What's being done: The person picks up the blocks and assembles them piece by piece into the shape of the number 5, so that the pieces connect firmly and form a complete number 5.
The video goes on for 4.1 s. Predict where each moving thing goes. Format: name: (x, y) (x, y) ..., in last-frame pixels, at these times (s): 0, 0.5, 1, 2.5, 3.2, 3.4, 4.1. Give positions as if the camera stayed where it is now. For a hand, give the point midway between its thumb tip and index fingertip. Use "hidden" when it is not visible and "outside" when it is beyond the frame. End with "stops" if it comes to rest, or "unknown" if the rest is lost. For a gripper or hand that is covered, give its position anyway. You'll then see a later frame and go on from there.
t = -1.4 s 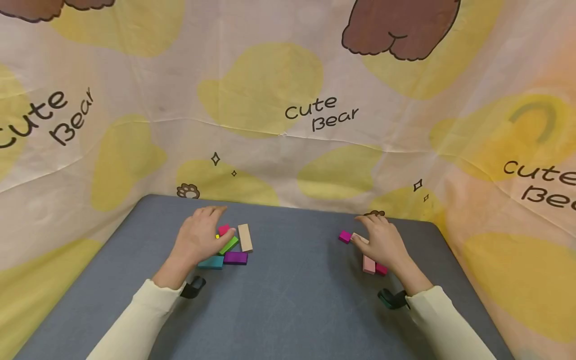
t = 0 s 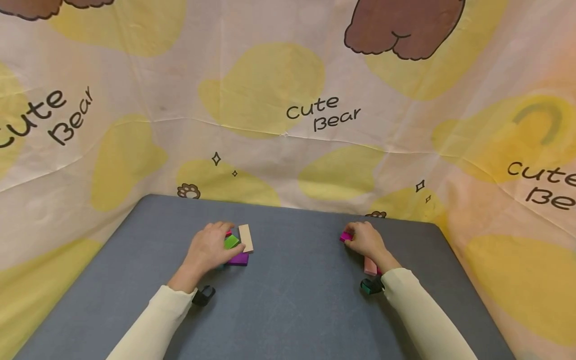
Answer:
small magenta block: (347, 236) (343, 235) (338, 234) (318, 230) stops
long plain wooden block: (246, 238) (246, 238) (247, 238) (263, 230) (280, 228) (285, 229) (299, 230)
left hand: (235, 237) (239, 233) (243, 231) (264, 228) (281, 229) (286, 229) (300, 230)
right hand: (342, 238) (339, 237) (333, 235) (312, 231) stops

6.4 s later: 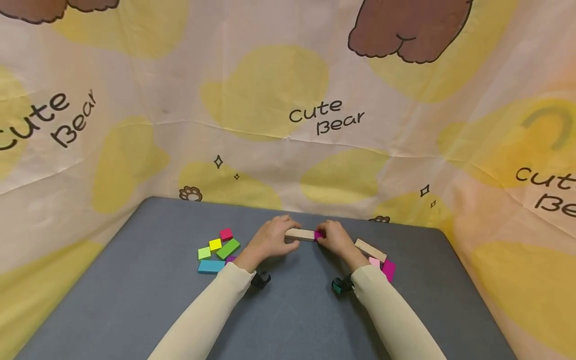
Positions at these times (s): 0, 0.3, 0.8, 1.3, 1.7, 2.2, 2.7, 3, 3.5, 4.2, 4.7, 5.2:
purple block: (231, 259) (231, 259) (231, 259) (231, 259) (240, 264) (239, 263) (242, 262) (248, 258) (260, 250) (269, 238) (273, 233) (275, 233)
left hand: (296, 236) (287, 239) (267, 249) (247, 261) (240, 266) (235, 264) (239, 263) (246, 261) (258, 252) (268, 240) (272, 234) (274, 235)

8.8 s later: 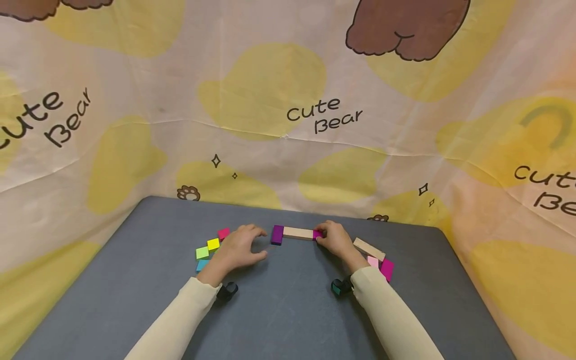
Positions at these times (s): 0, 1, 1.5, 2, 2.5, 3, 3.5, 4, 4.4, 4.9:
long green block: hidden (230, 246) (229, 246) (231, 246) (231, 245) (243, 246) (259, 251) (265, 251) (266, 254) (269, 254)
left hand: (263, 245) (233, 245) (229, 246) (233, 247) (231, 246) (244, 247) (260, 251) (267, 252) stops

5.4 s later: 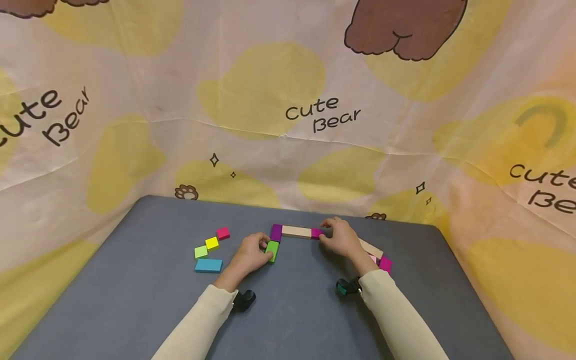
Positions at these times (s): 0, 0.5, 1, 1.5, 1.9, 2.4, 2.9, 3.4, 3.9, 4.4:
long plain wooden block: (370, 248) (366, 246) (362, 245) (362, 245) (359, 242) (345, 239) (328, 246) (311, 254) (294, 262) (288, 264)
right hand: (317, 233) (347, 237) (354, 242) (354, 243) (353, 241) (339, 239) (322, 245) (304, 254) (288, 261) (282, 264)

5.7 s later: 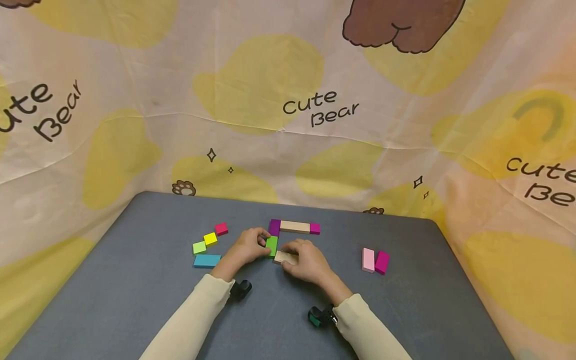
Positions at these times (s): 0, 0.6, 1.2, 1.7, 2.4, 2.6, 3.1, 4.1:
light pink block: (368, 259) (368, 259) (368, 259) (368, 259) (368, 259) (367, 259) (367, 259) (347, 260)
right hand: (278, 257) (291, 253) (315, 250) (336, 255) (355, 258) (357, 258) (360, 259) (339, 260)

